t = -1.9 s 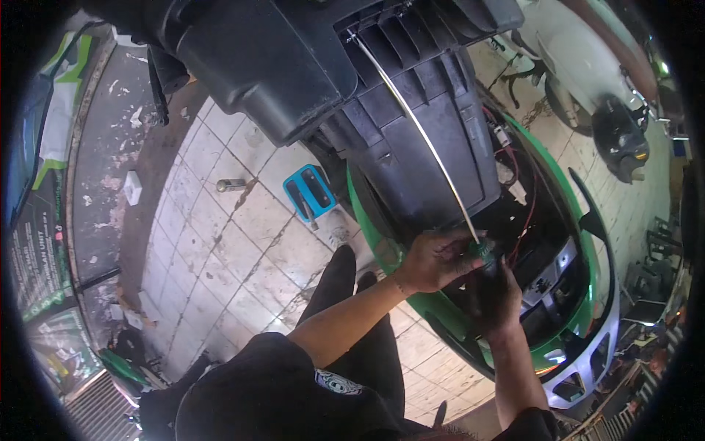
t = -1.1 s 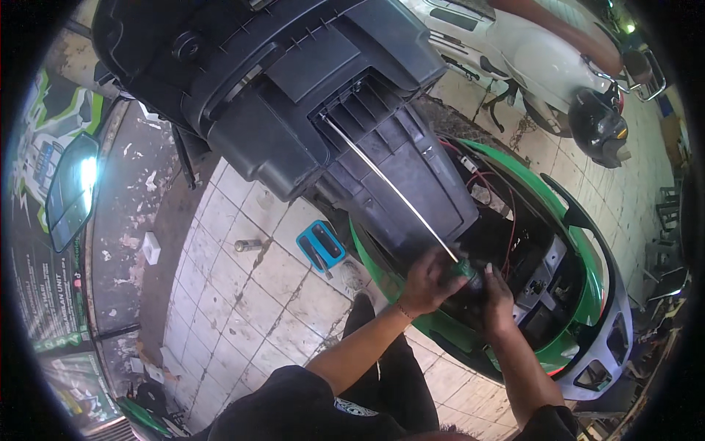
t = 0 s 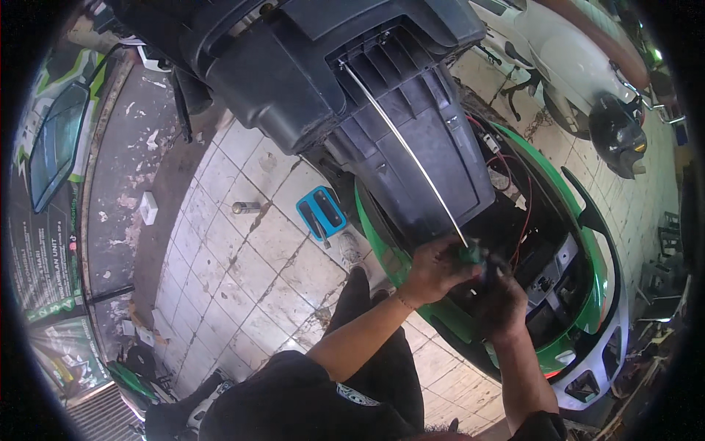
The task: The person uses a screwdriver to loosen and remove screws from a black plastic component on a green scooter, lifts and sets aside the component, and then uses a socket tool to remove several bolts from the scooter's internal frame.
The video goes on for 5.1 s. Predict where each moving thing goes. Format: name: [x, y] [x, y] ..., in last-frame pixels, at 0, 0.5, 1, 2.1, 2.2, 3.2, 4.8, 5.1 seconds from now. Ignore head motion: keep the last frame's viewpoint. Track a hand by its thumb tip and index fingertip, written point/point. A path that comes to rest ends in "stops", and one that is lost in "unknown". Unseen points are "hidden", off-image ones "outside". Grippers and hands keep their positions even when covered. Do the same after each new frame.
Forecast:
long green-handled screwdriver: [424, 174] [434, 175] [439, 172] [450, 156] [449, 167] [417, 188] [408, 186] [420, 178]
black plastic scooter storage tub: [342, 88] [342, 88] [342, 88] [342, 88] [342, 88] [342, 88] [342, 88] [335, 70]
left hand: [475, 277]/[479, 243] [490, 272]/[485, 234] [487, 268]/[485, 234] [489, 262]/[490, 227] [493, 270]/[496, 235] [488, 293]/[493, 264] [167, 159]/[156, 110] [177, 83]/[188, 53]
right hand: [508, 254]/[484, 259] [513, 260]/[491, 261] [519, 261]/[499, 268] [509, 263]/[494, 260] [508, 262]/[492, 262] [507, 268]/[477, 272] [462, 304]/[473, 269] [466, 283]/[484, 255]

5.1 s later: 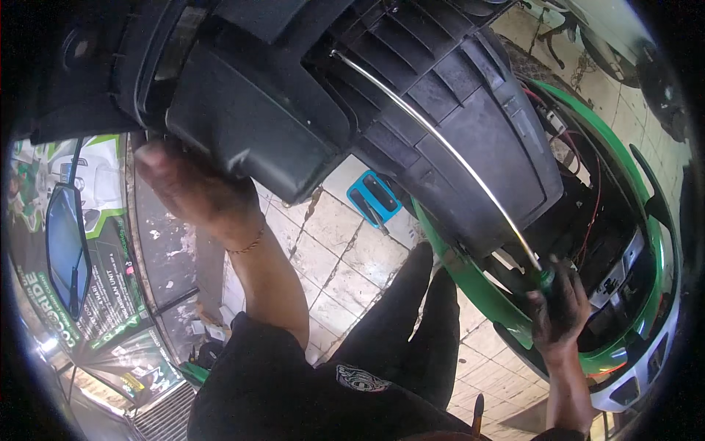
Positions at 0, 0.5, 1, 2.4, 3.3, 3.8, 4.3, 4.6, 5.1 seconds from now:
long green-handled screwdriver: [471, 175] [458, 180] [453, 189] [514, 151] [474, 144] [468, 141] [491, 134] [512, 116] [510, 123]
black plastic scooter storage tub: [331, 83] [337, 81] [327, 95] [339, 84] [336, 84] [334, 82] [345, 77] [341, 68] [347, 80]
left hand: [144, 165]/[151, 111] [163, 116]/[160, 81] [159, 148]/[177, 102] [174, 157]/[165, 137] [191, 167]/[156, 145] [197, 166]/[161, 145] [187, 153]/[167, 133] [204, 137]/[185, 122] [195, 154]/[186, 126]
right hand: [526, 300]/[547, 265] [506, 326]/[525, 267] [507, 294]/[524, 249] [549, 264]/[562, 242] [519, 249]/[530, 227] [522, 251]/[532, 225] [547, 265]/[549, 232] [569, 253]/[575, 208] [568, 242]/[572, 215]

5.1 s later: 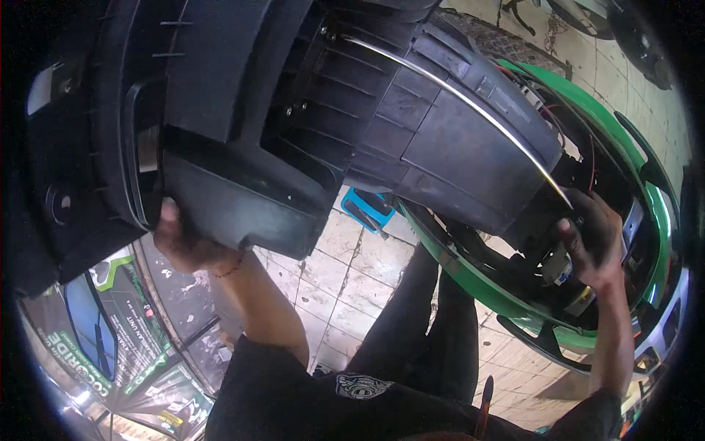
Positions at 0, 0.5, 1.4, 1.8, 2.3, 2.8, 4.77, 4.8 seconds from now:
long green-handled screwdriver: [487, 116] [460, 163] [431, 166] [428, 167] [436, 190] [463, 118] [476, 121] [476, 121]
black plastic scooter storage tub: [308, 110] [303, 113] [299, 115] [291, 115] [293, 107] [299, 100] [307, 105] [306, 105]
left hand: [180, 219]/[166, 195] [163, 216]/[163, 188] [161, 219]/[158, 197] [154, 222]/[144, 202] [157, 218]/[148, 184] [160, 204]/[162, 159] [163, 226]/[158, 182] [164, 227]/[159, 184]
right hand: [562, 232]/[565, 201] [534, 248]/[539, 228] [513, 245]/[518, 221] [525, 248]/[529, 215] [537, 257]/[515, 256] [541, 213]/[537, 212] [571, 252]/[569, 207] [574, 250]/[570, 207]

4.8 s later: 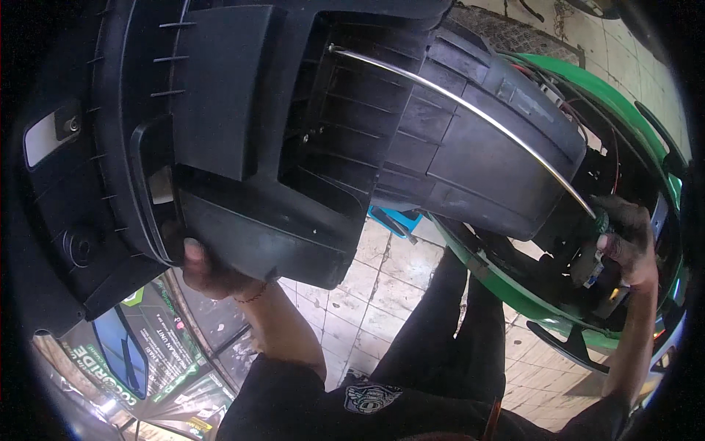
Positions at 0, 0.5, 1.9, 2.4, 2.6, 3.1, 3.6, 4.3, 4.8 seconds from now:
long green-handled screwdriver: [493, 123] [490, 133] [502, 129] [514, 118] [501, 133] [500, 130] [502, 132] [496, 162] [581, 171]
black plastic scooter storage tub: [319, 127] [313, 129] [316, 126] [308, 121] [316, 122] [317, 116] [319, 118] [328, 109] [362, 91]
left hand: [190, 259]/[180, 219] [193, 254]/[183, 226] [194, 242]/[181, 203] [189, 244]/[184, 203] [191, 243]/[182, 201] [198, 242]/[193, 191] [203, 235]/[193, 196] [180, 233]/[193, 192] [217, 224]/[201, 184]
right hand: [599, 254]/[594, 206] [608, 252]/[591, 209] [634, 217]/[618, 207] [627, 234]/[644, 194] [604, 247]/[615, 221] [590, 271]/[592, 223] [589, 252]/[594, 209] [569, 255]/[574, 208] [590, 278]/[597, 250]

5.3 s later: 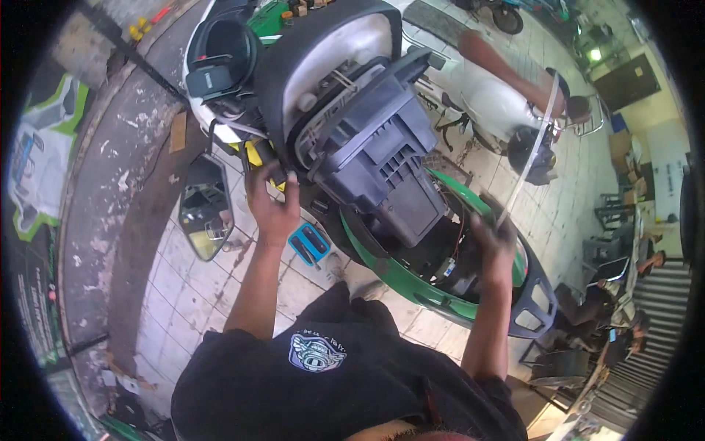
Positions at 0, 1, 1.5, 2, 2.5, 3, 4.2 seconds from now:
long green-handled screwdriver: [527, 169] [571, 210] [533, 250] [500, 254] [507, 262] [489, 316] [504, 294]
black plastic scooter storage tub: [383, 160] [449, 214] [459, 242] [459, 243] [460, 247] [444, 242] [440, 239]
black scooter seat with white underside: [325, 77] [376, 142] [449, 156] [445, 144] [391, 116] [358, 128] [358, 128]
left hand: [296, 177]/[275, 160] [403, 80]/[369, 8] [448, 145]/[467, 116] [412, 171]/[370, 87] [350, 108]/[275, 84] [365, 198]/[347, 181] [434, 233]/[410, 195]
right hand: [474, 216]/[480, 200] [533, 245]/[535, 239] [515, 281]/[522, 273] [492, 279]/[501, 274] [495, 297]/[499, 287] [492, 354]/[494, 338] [493, 329]/[496, 325]

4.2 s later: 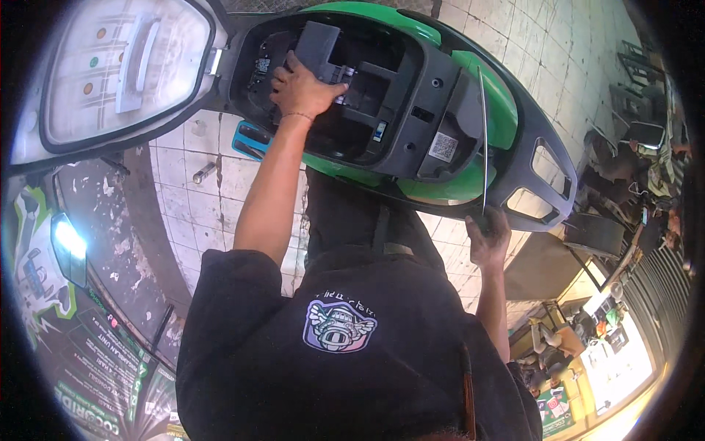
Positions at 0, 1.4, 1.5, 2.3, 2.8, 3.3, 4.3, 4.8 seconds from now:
long green-handled screwdriver: [486, 160] [436, 196] [426, 206] [501, 160] [474, 125] [396, 210] [379, 226] [407, 192]
left hand: [344, 87]/[286, 54] [365, 130]/[366, 115] [365, 127]/[370, 112] [370, 168]/[372, 149] [371, 166]/[364, 150] [373, 137]/[372, 110] [382, 133]/[378, 111] [380, 130]/[379, 106]
right hand: [471, 218]/[479, 208] [450, 256]/[457, 235] [437, 263]/[446, 241] [451, 175]/[456, 175] [438, 155]/[445, 151] [391, 264]/[405, 238] [367, 260]/[383, 240] [382, 261]/[408, 231]

